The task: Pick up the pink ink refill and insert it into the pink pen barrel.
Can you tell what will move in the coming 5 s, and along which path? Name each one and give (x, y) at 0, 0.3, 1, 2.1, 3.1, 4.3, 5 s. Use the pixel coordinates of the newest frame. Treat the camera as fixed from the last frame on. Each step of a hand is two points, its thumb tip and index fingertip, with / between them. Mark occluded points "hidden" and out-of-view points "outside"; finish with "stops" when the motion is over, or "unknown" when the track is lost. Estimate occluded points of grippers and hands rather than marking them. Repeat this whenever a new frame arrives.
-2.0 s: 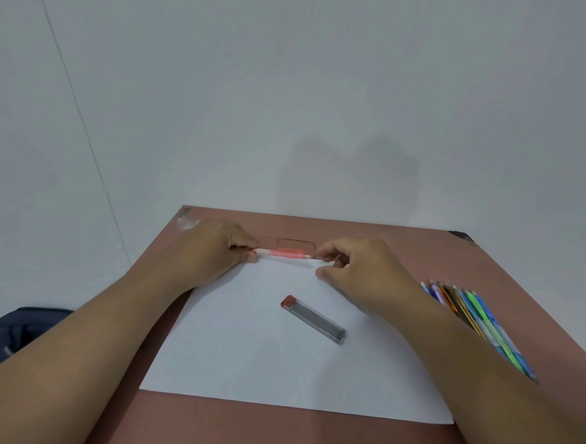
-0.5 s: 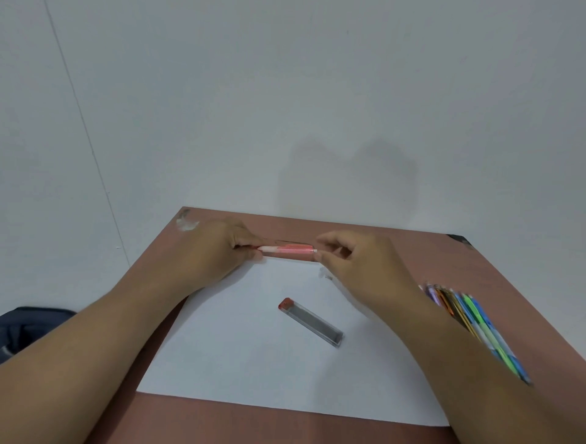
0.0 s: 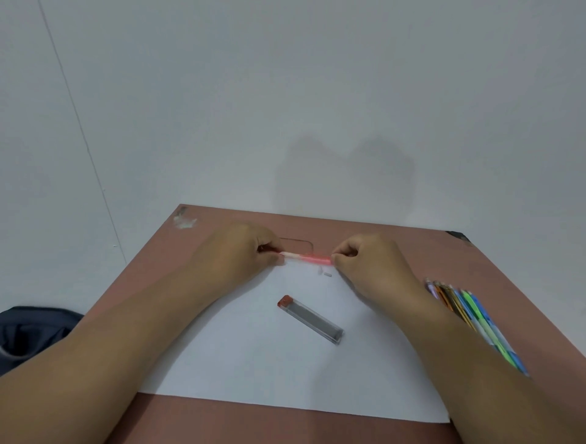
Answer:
lead case with red cap: (310, 320) (310, 320) (308, 271) (328, 245) (322, 242) (335, 239) (342, 234)
thin pencil lead refill: hidden hidden hidden hidden hidden (301, 241) (270, 209)
left hand: (282, 257)/(282, 253) (282, 258)/(281, 257) (289, 261)/(296, 253) (291, 248)/(305, 248) (289, 253)/(305, 253) (283, 240)/(286, 247) (241, 208)/(247, 217)
right hand: (341, 254)/(334, 264) (341, 255)/(333, 265) (304, 278)/(313, 274) (334, 254)/(313, 240) (332, 247)/(308, 220) (336, 245)/(320, 225) (336, 238)/(330, 225)

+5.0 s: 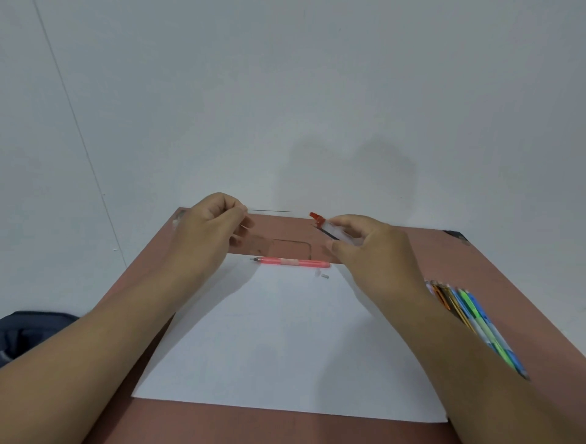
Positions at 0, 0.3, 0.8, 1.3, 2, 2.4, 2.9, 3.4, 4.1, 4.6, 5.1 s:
pink mechanical pencil: (291, 262) (291, 262) (291, 262) (291, 262) (291, 262) (291, 262) (294, 260) (287, 236) (290, 241) (294, 240) (290, 233)
lead case with red cap: (339, 234) (319, 244) (309, 253) (309, 258) (317, 317) stops
thin pencil lead refill: (267, 211) (265, 210) (268, 212) (271, 214) (299, 242) (309, 236) (333, 222) (348, 203) (313, 225) hidden hidden
left hand: (238, 210)/(244, 220) (237, 209)/(242, 219) (243, 210)/(246, 222) (245, 211)/(248, 224) (285, 236)/(283, 244) (300, 239)/(299, 238) (285, 255)/(287, 257) (280, 241)/(288, 238) (280, 246)/(295, 233) (286, 247)/(300, 241) (279, 244)/(290, 240)
right hand: (332, 239)/(326, 226) (312, 248)/(319, 233) (300, 259)/(303, 224) (299, 265)/(300, 229) (311, 248)/(307, 234) (324, 239)/(315, 237) (334, 228)/(331, 230) (340, 211)/(339, 208) (321, 229)/(323, 224) (311, 241)/(309, 220) (332, 268)/(331, 276)

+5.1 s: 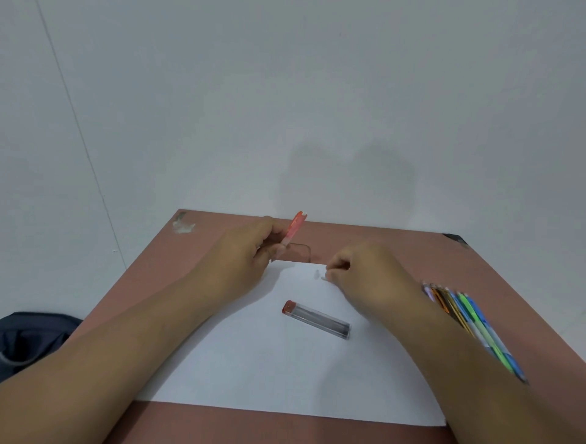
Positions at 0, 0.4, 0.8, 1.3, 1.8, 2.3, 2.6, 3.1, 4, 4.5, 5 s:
pink mechanical pencil: (289, 235) (291, 236) (295, 236) (295, 238) (294, 242) (279, 234) (281, 237) (290, 236) (362, 240) (374, 244) (377, 242)
tiny grey pencil eraser: (325, 277) (336, 243) (327, 225) (328, 230) (318, 228) (310, 226) (312, 231) hidden hidden hidden hidden
small clear pencil cap: (317, 274) (317, 274) (317, 274) (317, 274) (317, 274) (317, 274) (319, 262) (322, 228) hidden hidden (429, 212)
left hand: (278, 246)/(290, 243) (277, 241)/(293, 238) (275, 241)/(292, 235) (275, 242)/(289, 237) (269, 241)/(284, 237) (261, 239)/(278, 235) (261, 243)/(276, 240) (270, 245)/(283, 239) (291, 221)/(316, 257) (299, 223)/(339, 273) (299, 226)/(338, 273)
right hand: (331, 270)/(330, 279) (344, 244)/(339, 250) (335, 228)/(330, 229) (340, 234)/(332, 239) (329, 243)/(322, 240) (318, 266)/(317, 258) (324, 258)/(317, 260) (329, 232)/(327, 226) (394, 199)/(380, 213) (417, 211)/(410, 231) (423, 208)/(413, 231)

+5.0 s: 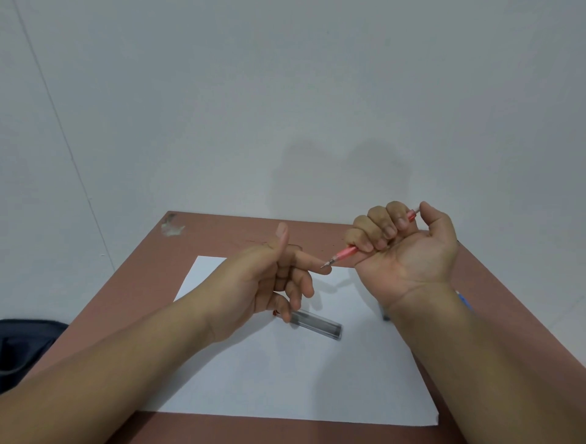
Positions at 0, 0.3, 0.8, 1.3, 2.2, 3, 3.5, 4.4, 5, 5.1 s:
pink mechanical pencil: (367, 241) (367, 242) (369, 241) (367, 242) (367, 242) (366, 242) (359, 242) (433, 241) (482, 317) (482, 317)
left hand: (287, 227)/(328, 274) (286, 226)/(327, 274) (286, 226)/(327, 272) (284, 227)/(326, 272) (290, 231)/(325, 268) (313, 275)/(324, 272) (316, 270)/(313, 275) (417, 271)/(424, 256) (459, 336)/(444, 309) (455, 333)/(440, 306)
right hand: (412, 206)/(402, 229) (413, 208)/(404, 230) (414, 205)/(403, 228) (409, 209)/(402, 229) (410, 211)/(405, 229) (412, 209)/(404, 228) (404, 207)/(393, 230) (432, 233)/(433, 217) (494, 318)/(480, 324) (493, 318)/(480, 328)

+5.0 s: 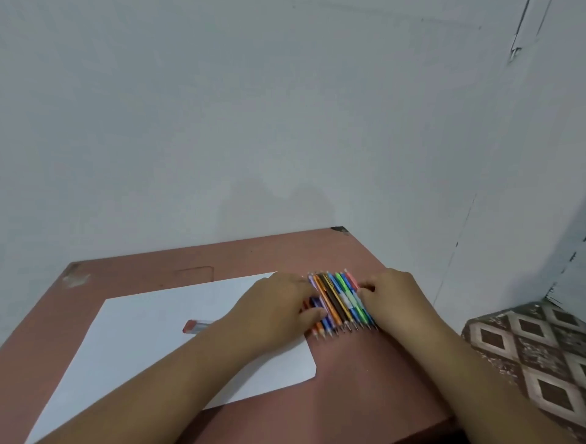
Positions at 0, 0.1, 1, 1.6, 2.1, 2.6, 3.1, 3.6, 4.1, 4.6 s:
lead case with red cap: (201, 328) (201, 328) (201, 328) (201, 328) (201, 328) (201, 328) (201, 328) (203, 335) (150, 342) (150, 347)
bunch of colored mechanical pencils: (337, 303) (337, 303) (311, 296) (315, 283) (310, 278) (306, 275) (290, 276) (228, 293) (187, 302) (187, 315)
white paper sheet: (179, 343) (179, 343) (183, 345) (179, 342) (178, 344) (182, 344) (177, 348) (162, 360) stops
left hand: (329, 305)/(323, 288) (325, 304)/(320, 286) (270, 303)/(267, 276) (266, 303)/(264, 279) (257, 302)/(254, 279) (228, 302)/(227, 286) (218, 310)/(217, 293) (193, 330)/(205, 317) (123, 337)/(157, 324) (134, 330)/(157, 329)
right hand: (361, 285)/(357, 292) (360, 285)/(357, 296) (296, 300)/(315, 273) (318, 292)/(319, 278) (320, 290)/(314, 272) (318, 288)/(307, 265) (303, 296)/(281, 253) (242, 312)/(222, 271) (203, 318)/(184, 280) (171, 320)/(184, 295)

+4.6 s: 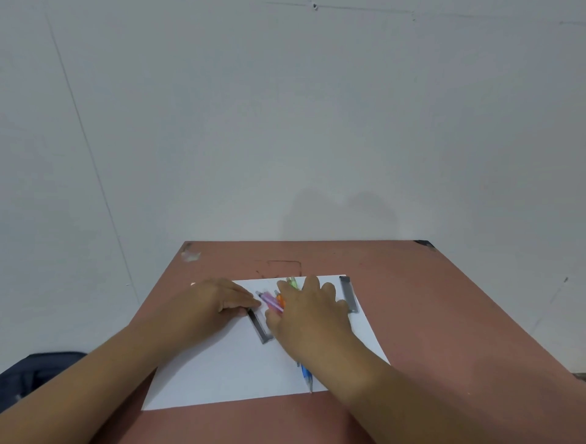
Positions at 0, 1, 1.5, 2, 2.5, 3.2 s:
pink mechanical pencil: hidden hidden hidden (345, 317) (340, 278) (340, 268)
lead case with red cap: (258, 323) (259, 320) (266, 320) (268, 312) (277, 273) (280, 264)
bunch of colored mechanical pencils: (284, 302) (301, 326) (308, 322) (310, 316) (311, 276) (313, 267)
white paper sheet: (269, 337) (269, 337) (269, 337) (281, 324) (288, 280) (290, 270)
lead case with black cap: (349, 294) (349, 294) (349, 294) (349, 294) (344, 270) (344, 262)
left hand: (244, 306)/(259, 309) (249, 309)/(262, 292) (256, 307)/(270, 289) (239, 333)/(232, 286) (255, 286)/(246, 260) (260, 275)/(250, 251)
right hand: (273, 304)/(281, 284) (296, 281)/(295, 258) (313, 298)/(303, 285) (354, 356)/(358, 290) (346, 302)/(351, 261) (347, 291)/(350, 255)

